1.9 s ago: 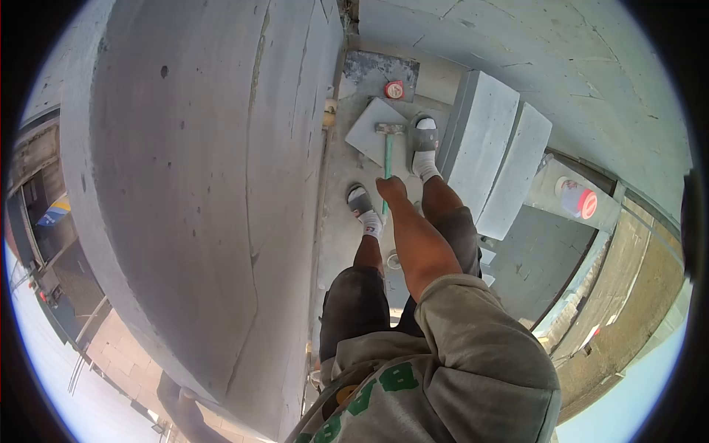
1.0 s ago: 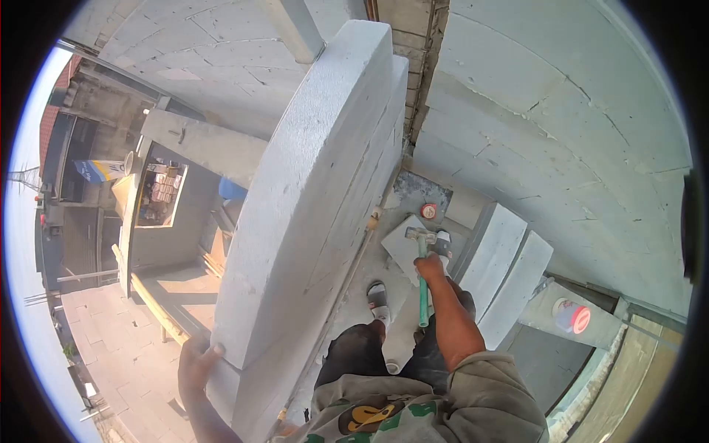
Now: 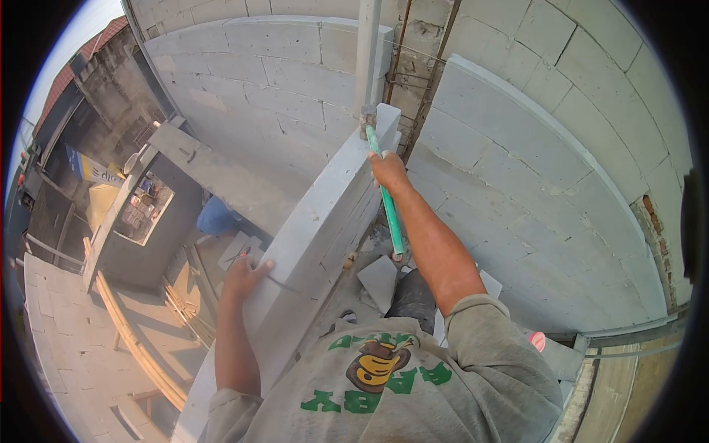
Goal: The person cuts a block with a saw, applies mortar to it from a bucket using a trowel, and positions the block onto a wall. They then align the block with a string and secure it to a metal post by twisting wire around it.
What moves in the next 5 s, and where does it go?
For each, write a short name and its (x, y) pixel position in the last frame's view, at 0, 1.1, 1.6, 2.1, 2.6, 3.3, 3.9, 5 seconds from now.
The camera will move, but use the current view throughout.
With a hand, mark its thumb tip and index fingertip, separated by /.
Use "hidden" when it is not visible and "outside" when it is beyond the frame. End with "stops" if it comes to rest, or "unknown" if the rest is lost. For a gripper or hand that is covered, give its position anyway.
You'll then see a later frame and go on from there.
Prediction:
green-handled hammer: (379, 161) (410, 213) (419, 387) (376, 417) (368, 435) (341, 439) (407, 415) (461, 327)
left hand: (271, 266)/(257, 273) (270, 267)/(255, 269) (271, 266)/(258, 270) (259, 251)/(256, 252) (267, 252)/(260, 250) (269, 249)/(255, 232) (419, 296)/(409, 284) (431, 315)/(430, 308)
right hand: (371, 154)/(377, 165) (403, 213)/(408, 223) (414, 380)/(417, 381) (381, 415)/(379, 419) outside outside (405, 419)/(399, 426) (446, 337)/(447, 342)

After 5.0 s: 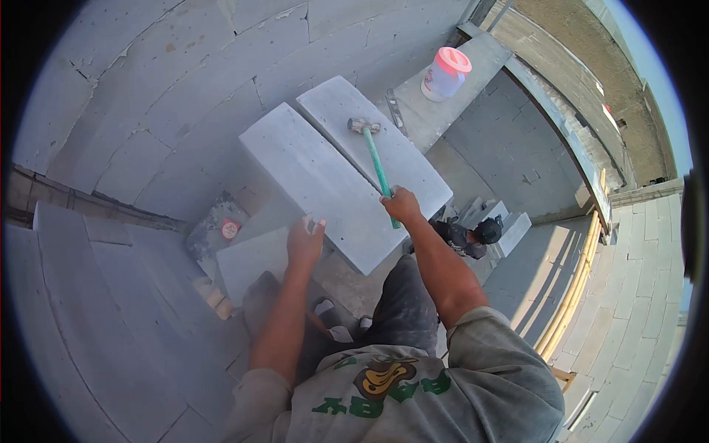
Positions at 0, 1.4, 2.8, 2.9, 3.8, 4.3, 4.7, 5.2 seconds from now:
long machete blade: (397, 115) (406, 118) (270, 205) (260, 191) (271, 251) (277, 252) (256, 232) (261, 239)
left hand: (323, 221)/(311, 216) (351, 172)/(336, 158) (240, 288)/(241, 298) (252, 290)/(255, 299) (255, 289)/(249, 292) stops
right hand: (380, 198)/(392, 198) (428, 144)/(433, 142) (284, 250)/(288, 244) (273, 235)/(280, 226) (298, 278)/(300, 269) (294, 276)/(310, 274) (277, 268)/(286, 278) (283, 264)/(296, 276)

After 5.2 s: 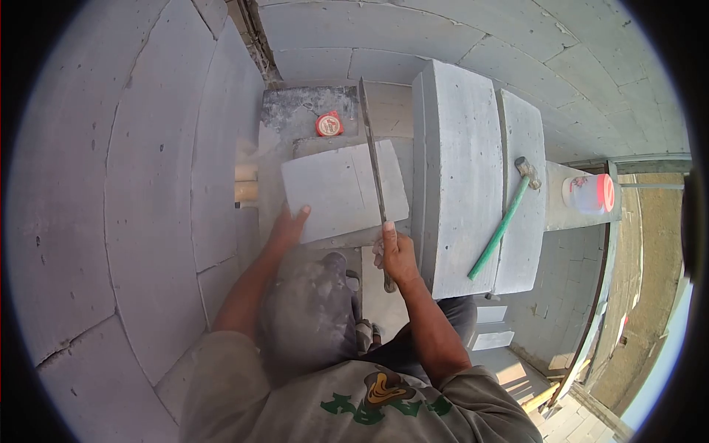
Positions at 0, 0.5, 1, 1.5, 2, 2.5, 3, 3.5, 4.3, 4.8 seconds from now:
long machete blade: (376, 172) (367, 185) (365, 192) (364, 195) (371, 184) (443, 120) (410, 136) (383, 168) (400, 157) (409, 169)
left hand: (308, 207)/(292, 201) (307, 208)/(289, 201) (310, 210)/(291, 206) (309, 207)/(291, 201) (308, 209)/(292, 203) (308, 208)/(291, 202) (309, 208)/(291, 202) (309, 207)/(292, 202) (308, 211)/(291, 204) (306, 215)/(290, 223)
right hand: (387, 224)/(375, 242) (378, 229)/(371, 253) (376, 237)/(369, 263) (374, 234)/(367, 253) (381, 242)/(367, 242) (399, 215)/(375, 215) (403, 220)/(373, 229) (389, 230)/(375, 253) (404, 220)/(411, 206) (401, 206)/(408, 196)

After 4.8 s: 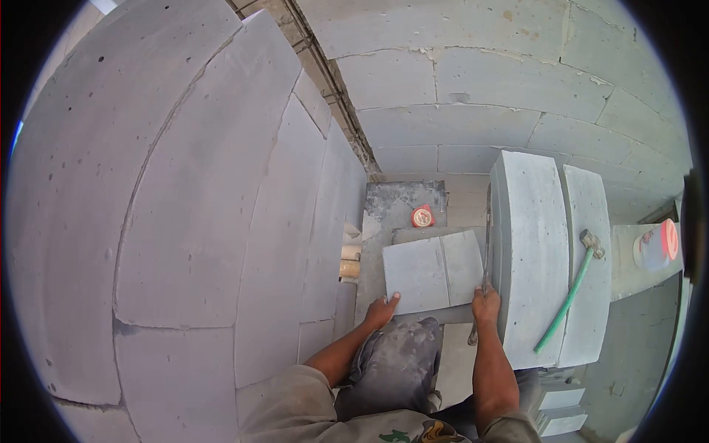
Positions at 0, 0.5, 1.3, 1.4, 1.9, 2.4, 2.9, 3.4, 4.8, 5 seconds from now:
long machete blade: (486, 255) (477, 213) (459, 253) (460, 253) (473, 212) (492, 202) (469, 209) (465, 230) (513, 219) (514, 204)
short pale concrete block: (433, 271) (437, 273) (451, 268) (452, 267) (455, 265) (454, 265) (456, 266) (456, 266) (446, 266) (445, 266)
left hand: (399, 292)/(384, 299) (399, 260)/(373, 260) (413, 298)/(408, 253) (416, 299)/(408, 254) (425, 293)/(418, 250) (425, 292)/(418, 251) (426, 293)/(418, 251) (426, 292)/(419, 251) (380, 254)/(366, 250) (374, 263)/(380, 283)
right hand: (479, 287)/(486, 278) (491, 261)/(495, 253) (459, 303)/(465, 305) (463, 303)/(469, 305) (467, 297)/(473, 297) (479, 289)/(484, 288) (471, 293)/(478, 294) (469, 295)/(474, 300) (505, 282)/(507, 283) (511, 249)/(512, 247)

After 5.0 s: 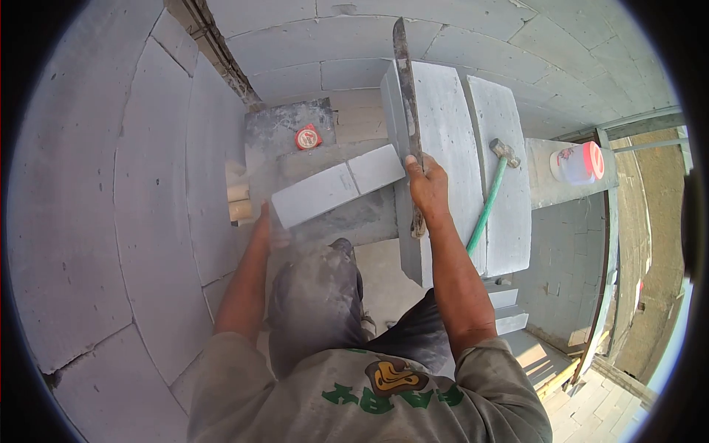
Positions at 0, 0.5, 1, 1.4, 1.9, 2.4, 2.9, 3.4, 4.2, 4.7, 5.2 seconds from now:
long machete blade: (410, 111) (411, 130) (414, 141) (398, 155) (368, 169) (353, 179) (354, 159) (387, 126) (354, 180) stops
short pale concrete block: (338, 186) (344, 199) (327, 170) (326, 170) (327, 197) (349, 194) (348, 194) (346, 193) (348, 193) stops
left hand: (262, 198)/(275, 217) (285, 194)/(302, 203) (271, 175)/(273, 161) (272, 199)/(259, 152) (293, 236)/(264, 201) (314, 234)/(296, 177) (314, 229)/(301, 183) stops
right hand: (411, 159)/(412, 157) (411, 156)/(407, 159) (405, 173)/(401, 170) (388, 188)/(391, 183) (378, 238)/(384, 227) (370, 240)/(378, 243) (367, 235)/(374, 236) (376, 229)/(383, 230) (370, 240)/(378, 242) (369, 228)/(377, 230) (366, 237)/(373, 241)

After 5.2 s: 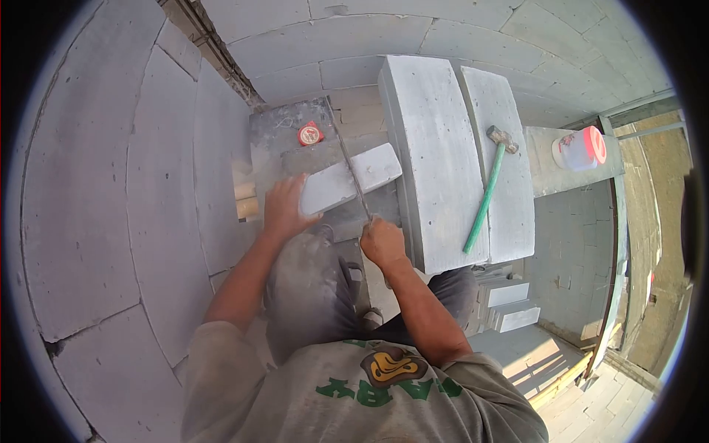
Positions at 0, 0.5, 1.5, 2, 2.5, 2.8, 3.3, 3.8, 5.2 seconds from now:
green-handled hammer: (490, 184) (490, 184) (492, 183) (493, 179) (450, 192) (361, 217) (397, 203) (371, 220) (475, 191)
long machete blade: (352, 172) (360, 131) (445, 147) stops
short pale concrete block: (349, 181) (350, 179) (340, 185) (342, 197) (333, 210) (332, 206) (331, 204) (308, 199) (311, 198)
left hand: (317, 216)/(305, 173) (317, 213)/(306, 172) (274, 195)/(296, 210) (291, 176)/(297, 180) (299, 196)/(288, 194) (299, 189)/(287, 187) (300, 185)/(289, 184) (292, 186)/(281, 184) (264, 188)/(252, 187)
right hand: (366, 224)/(374, 228) (368, 209)/(375, 214) (484, 194)/(496, 197) (483, 186)/(484, 190) (424, 225)/(432, 219) (370, 248)/(378, 241) (393, 228)/(404, 229) (379, 238)/(392, 244) (361, 229)/(367, 233)

